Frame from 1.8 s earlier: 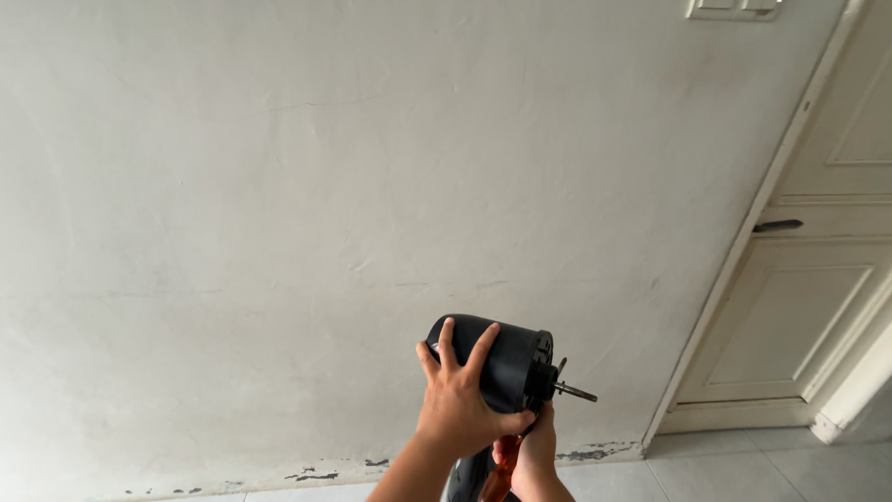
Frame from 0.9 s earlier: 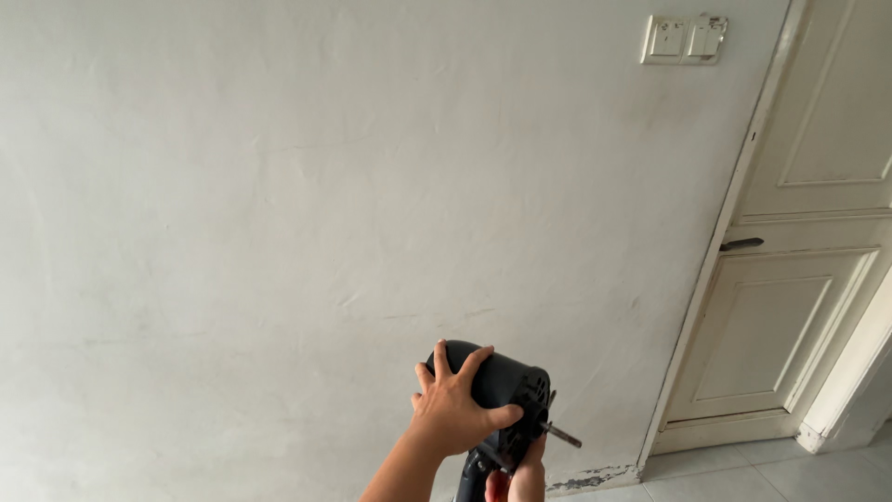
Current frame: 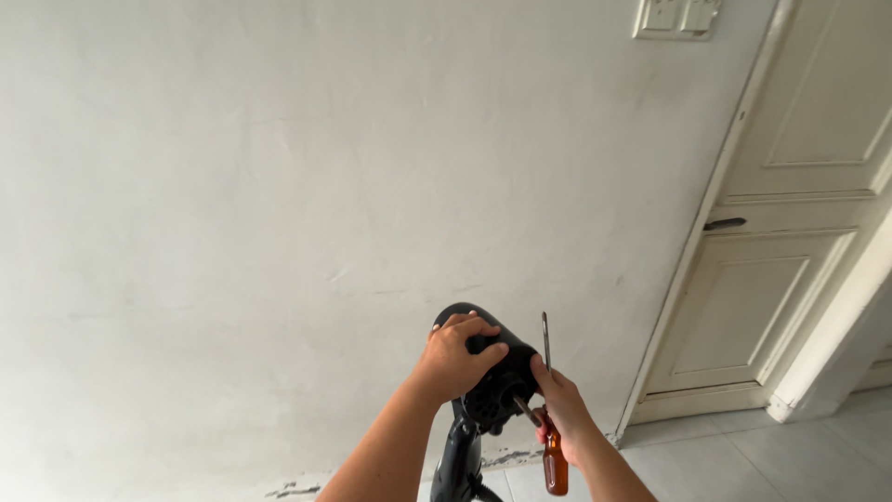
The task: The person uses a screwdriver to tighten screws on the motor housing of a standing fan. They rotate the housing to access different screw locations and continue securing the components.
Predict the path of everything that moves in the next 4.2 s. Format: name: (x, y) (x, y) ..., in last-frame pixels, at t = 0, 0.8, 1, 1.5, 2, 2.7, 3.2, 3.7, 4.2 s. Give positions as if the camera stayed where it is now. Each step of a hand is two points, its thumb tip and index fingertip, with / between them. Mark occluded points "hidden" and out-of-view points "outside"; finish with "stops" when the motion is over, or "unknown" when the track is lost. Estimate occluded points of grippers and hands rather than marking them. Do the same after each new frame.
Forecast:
screwdriver with orange handle: (552, 411) (568, 377) (574, 396) outside outside outside outside outside outside
black fan motor housing: (486, 363) (469, 346) stops
left hand: (501, 347)/(491, 332) (426, 366)/(428, 365) (383, 373)/(389, 379) (256, 483)/(272, 484) outside outside outside outside outside
right hand: (534, 354)/(521, 389) (552, 345)/(543, 344) (560, 362)/(553, 362) outside outside outside outside outside outside

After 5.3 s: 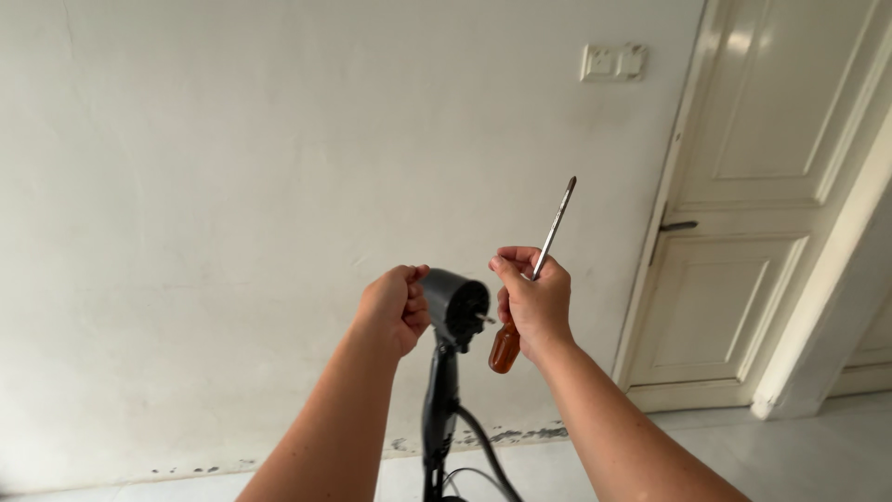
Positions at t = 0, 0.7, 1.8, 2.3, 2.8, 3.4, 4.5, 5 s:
screwdriver with orange handle: (531, 282) (545, 306) (499, 292) (500, 291) (509, 298) (514, 297) (502, 289) (506, 294)
small metal screw: hidden hidden hidden hidden (462, 248) (464, 250) (469, 257) (479, 259)
left hand: (411, 272)/(422, 274) (422, 250)/(436, 250) (459, 288)/(458, 281) (473, 267)/(470, 275) (441, 268)/(447, 274) (442, 266)/(449, 275) (446, 269)/(448, 287) (448, 274)/(447, 295)
right hand: (495, 262)/(500, 261) (511, 287)/(514, 287) (470, 279)/(474, 285) (472, 263)/(477, 278) (494, 285)/(475, 274) (501, 290)/(481, 278) (504, 291)/(486, 285) (509, 295)/(491, 291)

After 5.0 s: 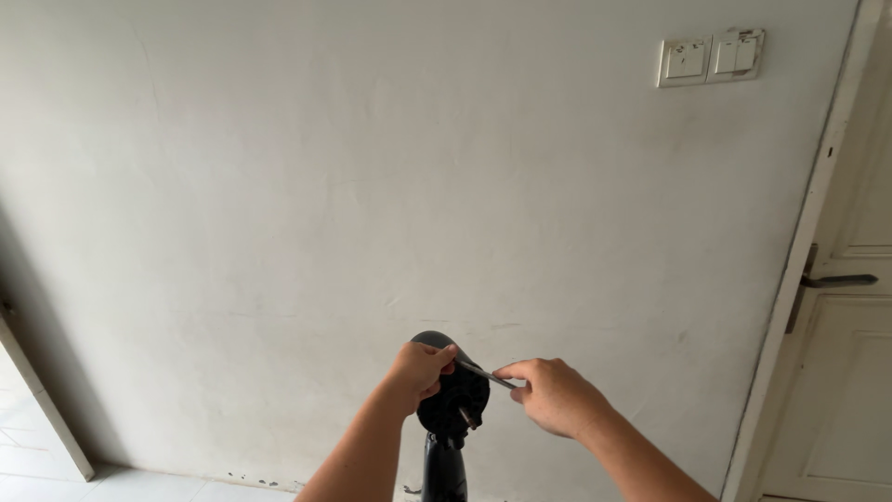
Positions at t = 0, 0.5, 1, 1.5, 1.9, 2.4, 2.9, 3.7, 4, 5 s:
screwdriver with orange handle: (516, 389) (530, 403) (520, 413) (515, 416) (524, 431) (515, 437) (516, 443) (520, 444) (515, 445) (510, 411)
small metal screw: (457, 358) (453, 351) (452, 343) (445, 352) (460, 373) (467, 384) hidden hidden hidden hidden
left hand: (455, 343)/(451, 370) (448, 339)/(454, 354) (445, 330)/(453, 343) (432, 333)/(439, 342) (407, 358)/(417, 351) (441, 363)/(442, 341) (446, 364)/(447, 351) stops
right hand: (516, 394)/(499, 380) (511, 392)/(494, 383) (496, 389)/(477, 393) (498, 401)/(479, 404) (507, 412)/(491, 417) (502, 409)/(487, 426) (498, 412)/(482, 426) (497, 415)/(479, 428) (489, 413)/(476, 429) (508, 414)/(515, 421)

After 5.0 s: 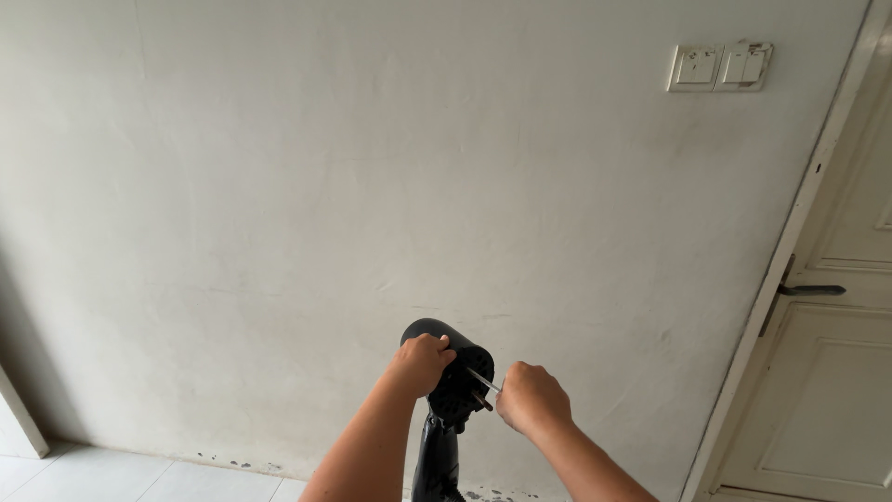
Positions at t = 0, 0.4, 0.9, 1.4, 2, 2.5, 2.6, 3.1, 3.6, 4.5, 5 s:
screwdriver with orange handle: (510, 397) (532, 410) (511, 407) (522, 421) (510, 405) (511, 428) (511, 433) (517, 426) (498, 411) (518, 434) (521, 417)
right hand: (508, 400)/(515, 407) (501, 394)/(512, 403) (506, 405)/(502, 414) (497, 401)/(490, 412) (504, 400)/(490, 391) (486, 405)/(471, 400) (496, 421)/(482, 411) (492, 409)/(479, 411) (495, 417)/(492, 408) (496, 424)/(492, 416) (510, 412)/(491, 421)

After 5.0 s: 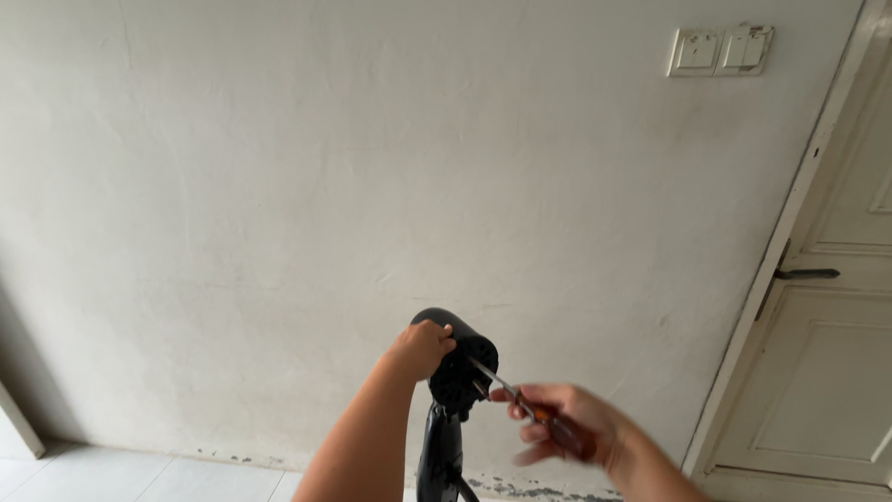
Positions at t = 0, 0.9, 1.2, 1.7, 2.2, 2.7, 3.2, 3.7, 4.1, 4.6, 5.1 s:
screwdriver with orange handle: (530, 407) (523, 391) (534, 402) (531, 416) (534, 393) (515, 399) (530, 429) (507, 399) (523, 426) (528, 430) (522, 425)
right hand: (519, 402)/(499, 412) (518, 422)/(513, 399) (506, 391)/(495, 396) (503, 400)/(489, 397) (514, 397)/(506, 389) (519, 403)/(498, 373) (511, 404)/(496, 411) (513, 403)/(493, 380) (491, 398)/(488, 408) (501, 411)/(497, 406) (507, 405)/(494, 397)

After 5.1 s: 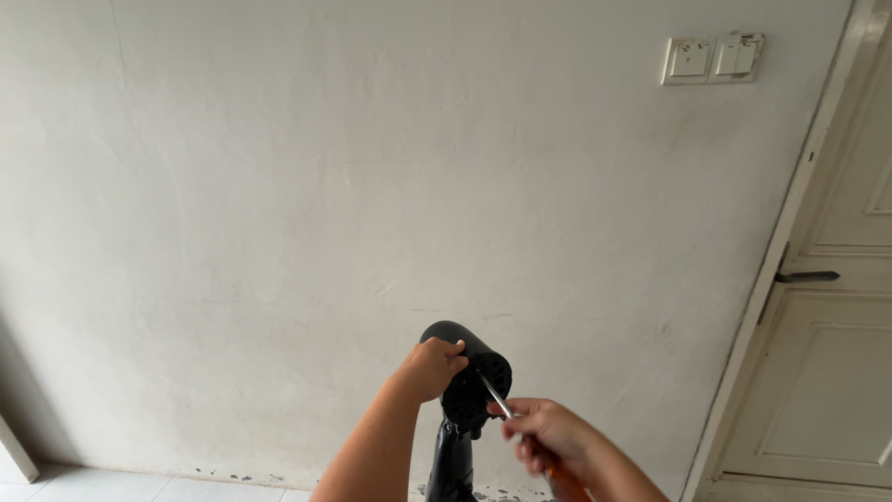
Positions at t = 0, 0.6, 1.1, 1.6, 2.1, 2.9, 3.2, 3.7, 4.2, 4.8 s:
screwdriver with orange handle: (528, 439) (528, 403) (523, 392) (521, 401) (516, 403) (507, 394) stops
left hand: (464, 360)/(461, 346) (462, 357)/(459, 347) (463, 351)/(460, 342) (458, 350)/(464, 336) (460, 352)/(468, 343) (463, 354)/(469, 345) (463, 356)/(470, 345) (463, 354)/(469, 342) (458, 370)/(465, 348) (466, 373)/(475, 366)
right hand: (512, 419)/(498, 410) (541, 412)/(543, 413) (515, 397)/(525, 397) (523, 400)/(512, 404) (523, 403)/(507, 406) (518, 402)/(519, 402) (511, 394)/(518, 404) (511, 394)/(507, 394) (503, 399)/(505, 389) (501, 395)/(506, 391)

